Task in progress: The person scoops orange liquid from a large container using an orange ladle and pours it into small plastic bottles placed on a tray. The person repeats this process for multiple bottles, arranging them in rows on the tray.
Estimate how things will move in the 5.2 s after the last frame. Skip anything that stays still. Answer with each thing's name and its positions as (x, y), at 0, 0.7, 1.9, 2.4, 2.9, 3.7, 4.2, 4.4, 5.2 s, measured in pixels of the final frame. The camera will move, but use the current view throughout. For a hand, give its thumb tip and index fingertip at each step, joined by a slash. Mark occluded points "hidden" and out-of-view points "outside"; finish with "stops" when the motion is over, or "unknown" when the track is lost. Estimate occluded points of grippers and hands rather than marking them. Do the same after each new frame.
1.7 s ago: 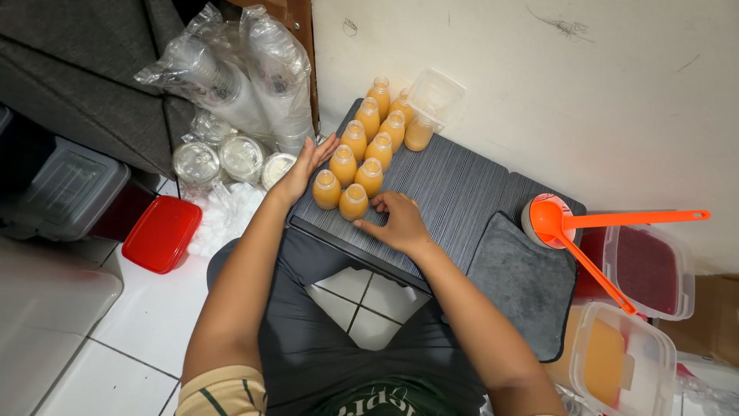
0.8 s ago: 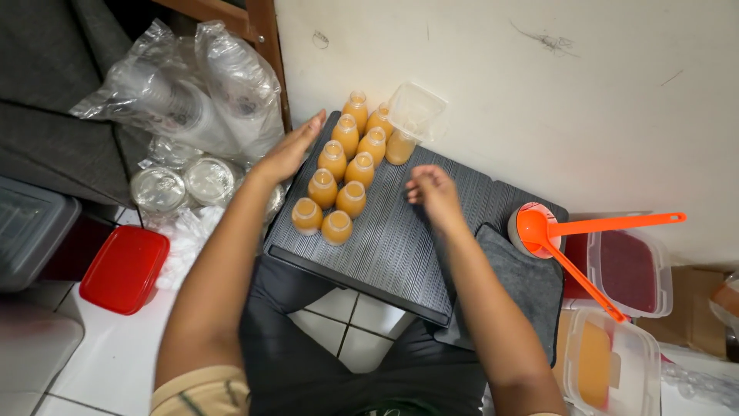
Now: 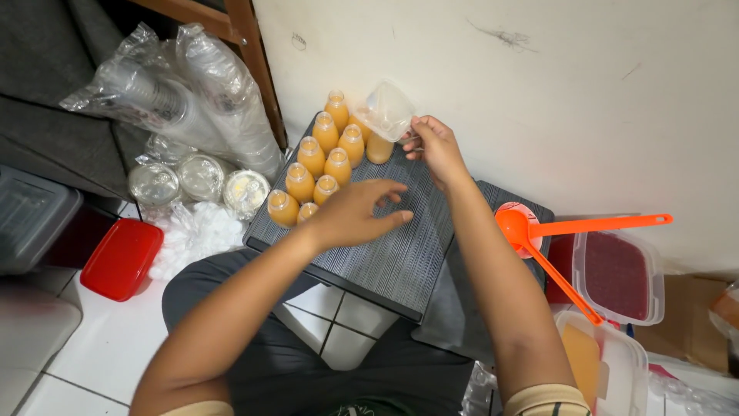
clear square plastic funnel: (386, 111) (392, 113) (420, 139) (435, 152) (461, 168) (463, 181) (469, 188) (475, 193) (488, 205)
small plastic juice bottle: (380, 147) (380, 147) (406, 177) (422, 191) (448, 206) (447, 216) (455, 223) (460, 226) (469, 237)
orange plastic ladle: (547, 267) (547, 267) (547, 267) (547, 267) (547, 267) (569, 260) (552, 266) (558, 269) (561, 270)
left hand: (405, 214)/(406, 190) (402, 181)/(380, 160) (413, 196)/(395, 155) (439, 207)/(418, 179) (460, 226)/(444, 198) (456, 235)/(444, 204) (466, 240)/(454, 207) (473, 245)/(459, 211) (483, 254)/(471, 214)
right hand: (415, 120)/(409, 131) (432, 122)/(420, 121) (395, 184)/(412, 156) (470, 245)/(478, 232) (578, 292)/(552, 282) (579, 277)/(570, 262) (546, 286)/(539, 273) (551, 289)/(546, 276) (557, 289)/(550, 276)

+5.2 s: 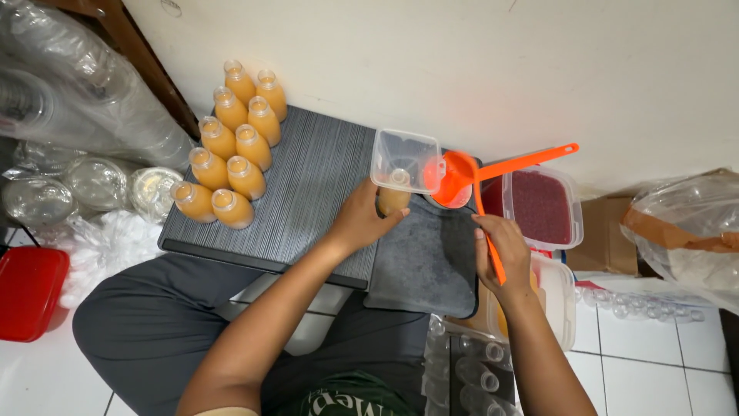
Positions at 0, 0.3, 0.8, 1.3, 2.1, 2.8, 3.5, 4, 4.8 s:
clear square plastic funnel: (406, 161) (411, 169) (423, 182) (450, 205) (497, 251) (492, 246) (483, 245) stops
small plastic juice bottle: (394, 196) (396, 204) (407, 215) (432, 235) (477, 268) (470, 263) (460, 261) (454, 263) (453, 261)
orange plastic ladle: (480, 211) (483, 213) (488, 215) (549, 236) (543, 311) (537, 303) (621, 324) (556, 299) (537, 297)
left hand: (408, 211)/(392, 173) (410, 221)/(395, 182) (421, 235)/(405, 191) (445, 258)/(434, 212) (490, 290)/(477, 251) (477, 282)/(469, 248) (468, 282)/(458, 248) stops
right hand: (479, 230)/(471, 220) (481, 228)/(475, 221) (489, 230)/(480, 222) (564, 249)/(558, 243) (538, 314)/(540, 314) (543, 305)/(538, 305) (650, 340)/(624, 335) (573, 316)/(561, 312) (547, 317)/(539, 311)

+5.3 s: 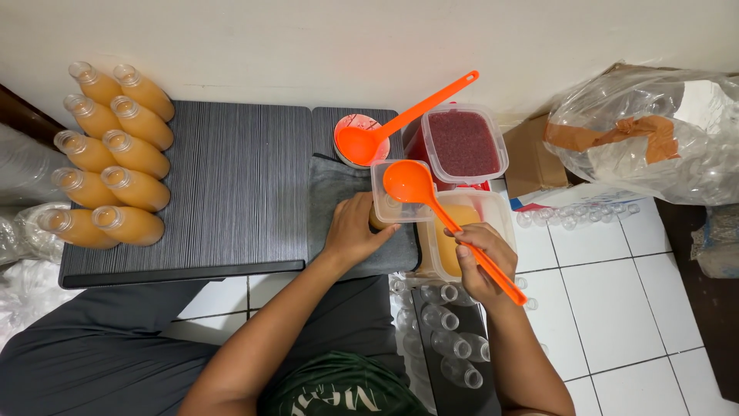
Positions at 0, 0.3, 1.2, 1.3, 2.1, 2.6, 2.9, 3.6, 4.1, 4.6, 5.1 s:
orange plastic ladle: (448, 224) (446, 225) (446, 230) (447, 230) (470, 233) (459, 233) (474, 232) (512, 226) (456, 223) (446, 221) (442, 219)
right hand: (457, 242)/(452, 238) (456, 246)/(450, 240) (455, 259)/(448, 256) (456, 260)/(448, 257) (470, 240)/(472, 239) (458, 239)/(459, 238) (477, 237)/(476, 238) (532, 238)/(518, 237) (468, 237)/(461, 233) (455, 237)/(447, 231) (452, 242)/(445, 234)

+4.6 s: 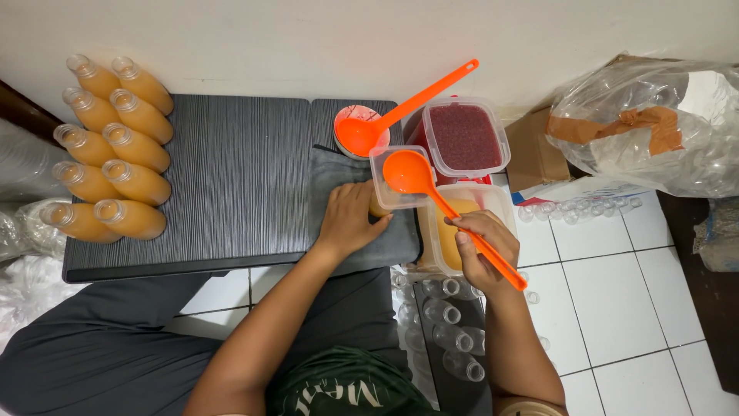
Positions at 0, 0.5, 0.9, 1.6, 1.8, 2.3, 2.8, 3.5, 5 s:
orange plastic ladle: (449, 213) (446, 212) (444, 218) (472, 228) (464, 226) (460, 224) (473, 227) (523, 221) (444, 213)
right hand: (458, 229)/(451, 223) (455, 234)/(448, 226) (453, 243)/(442, 238) (476, 231)/(474, 235) (464, 227)/(464, 232) (459, 224)/(460, 226) (480, 224)/(475, 230) (551, 229)/(528, 229) (454, 243)/(445, 234)

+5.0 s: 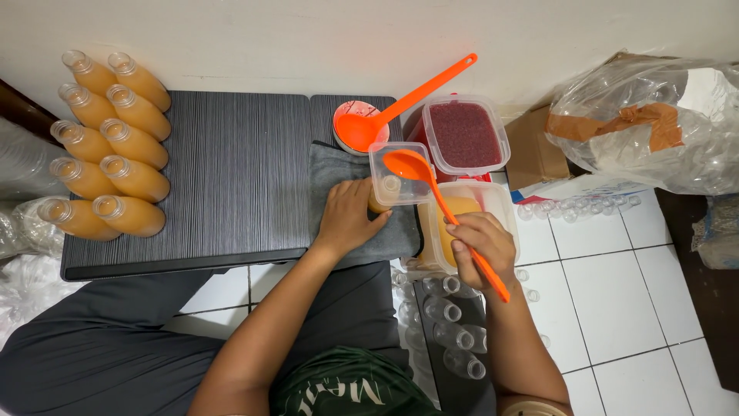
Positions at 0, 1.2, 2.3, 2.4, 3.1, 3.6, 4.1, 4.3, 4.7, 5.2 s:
orange plastic ladle: (445, 209) (500, 222) (478, 218) (488, 219) (520, 203) (465, 199) (448, 203) (444, 204) (443, 213) (498, 220)
right hand: (455, 239)/(446, 230) (508, 220)/(502, 226) (484, 215)/(480, 216) (497, 215)/(490, 218) (548, 210)/(524, 207) (482, 209)/(468, 206) (461, 225)/(452, 214) (458, 232)/(450, 222) (454, 245)/(445, 234) (509, 224)/(501, 226)

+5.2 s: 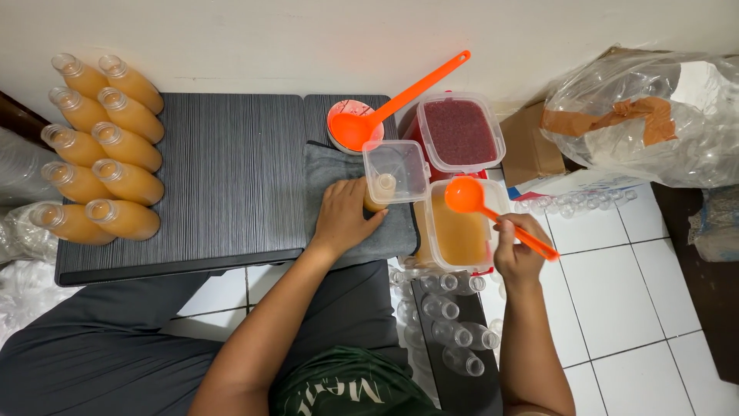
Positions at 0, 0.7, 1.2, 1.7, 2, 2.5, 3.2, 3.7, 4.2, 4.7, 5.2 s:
orange plastic ladle: (494, 216) (459, 215) (468, 218) (494, 215) (520, 207) (464, 196) (446, 198) (447, 200) (438, 214) (508, 209) (460, 212)
right hand: (505, 220)/(497, 222) (458, 213)/(460, 216) (474, 214)/(470, 219) (511, 213)/(498, 219) (550, 212)/(524, 212) (483, 204)/(467, 202) (461, 216)/(449, 207) (462, 229)/(451, 216) (446, 240)/(435, 232) (526, 237)/(514, 225) (460, 211)/(461, 212)

